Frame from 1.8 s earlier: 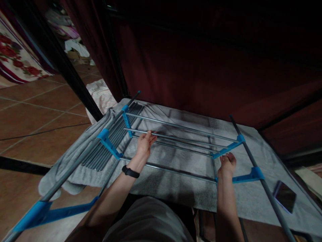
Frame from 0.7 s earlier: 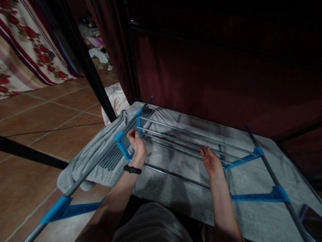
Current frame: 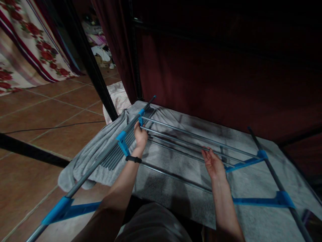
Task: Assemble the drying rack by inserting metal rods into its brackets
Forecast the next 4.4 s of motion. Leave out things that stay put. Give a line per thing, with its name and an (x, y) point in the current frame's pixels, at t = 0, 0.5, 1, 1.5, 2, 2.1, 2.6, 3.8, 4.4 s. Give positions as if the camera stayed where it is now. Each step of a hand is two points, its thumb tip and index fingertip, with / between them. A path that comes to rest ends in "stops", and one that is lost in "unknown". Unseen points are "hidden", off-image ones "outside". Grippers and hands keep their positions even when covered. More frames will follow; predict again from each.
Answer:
gray drying rack frame with blue brackets: (172, 175) (171, 175) (169, 174) (166, 173) (166, 173) (166, 173) (167, 173) (169, 174) (169, 175)
right hand: (210, 150)/(210, 151) (192, 150)/(190, 149) (149, 133)/(146, 129) (143, 129)/(142, 128) (144, 129)/(142, 129) (144, 129)/(142, 129) (145, 127)/(143, 126) (144, 128)/(144, 129) (158, 129)/(156, 122)

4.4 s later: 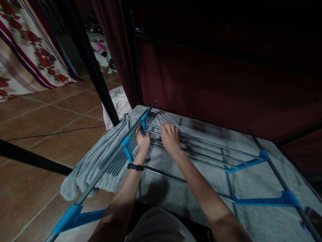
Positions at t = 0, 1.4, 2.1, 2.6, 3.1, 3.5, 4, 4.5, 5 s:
gray drying rack frame with blue brackets: (175, 179) (174, 179) (174, 179) (173, 178) (185, 179) (193, 181) (193, 181) (192, 181) (189, 180)
left hand: (147, 132)/(143, 123) (147, 126)/(147, 123) (147, 126)/(146, 123) (147, 126)/(147, 124) (148, 133)/(142, 126) (165, 131)/(167, 122) (164, 131)/(169, 124) (164, 130)/(168, 123) (162, 129)/(166, 122)
right hand: (162, 133)/(160, 127) (165, 130)/(164, 130) (165, 130)/(164, 130) (163, 130)/(163, 131) (163, 129)/(163, 129) (166, 128)/(163, 128) (218, 157)/(214, 150) (255, 157)/(262, 151) (255, 158)/(261, 153)

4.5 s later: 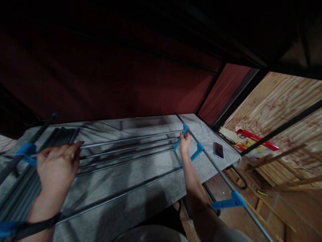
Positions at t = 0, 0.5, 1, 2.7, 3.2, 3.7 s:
gray drying rack frame with blue brackets: (141, 186) (139, 187) (139, 186) (139, 184) (141, 184) (131, 193)
thin silver metal rod: (132, 138) (130, 137) (130, 138) (130, 138) (132, 138) (125, 140)
left hand: (81, 153)/(86, 141) (77, 153)/(82, 141) (77, 152)/(79, 143) (74, 155)/(79, 143) (76, 155)/(80, 143) (70, 157)/(82, 144)

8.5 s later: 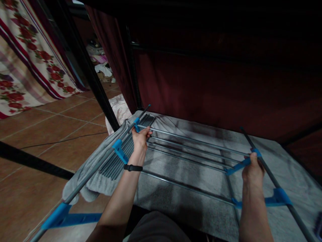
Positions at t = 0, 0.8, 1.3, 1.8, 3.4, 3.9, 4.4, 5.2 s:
thin silver metal rod: (189, 138) (189, 139) (189, 139) (186, 137) (182, 135) stops
right hand: (254, 154)/(253, 156) (254, 154)/(253, 156) (255, 154)/(252, 154) (259, 157)/(252, 151) (246, 151)/(252, 152) (247, 150)/(249, 153) (249, 150)/(251, 152) (247, 154)/(251, 153)

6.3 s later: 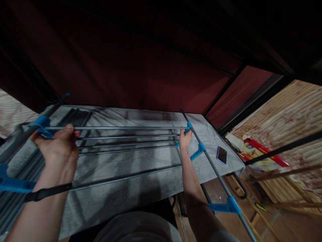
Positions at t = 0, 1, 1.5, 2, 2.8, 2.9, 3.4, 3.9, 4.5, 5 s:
gray drying rack frame with blue brackets: (138, 175) (134, 177) (134, 175) (136, 175) (139, 175) (139, 171) (138, 167) (138, 162) (139, 162) (136, 161)

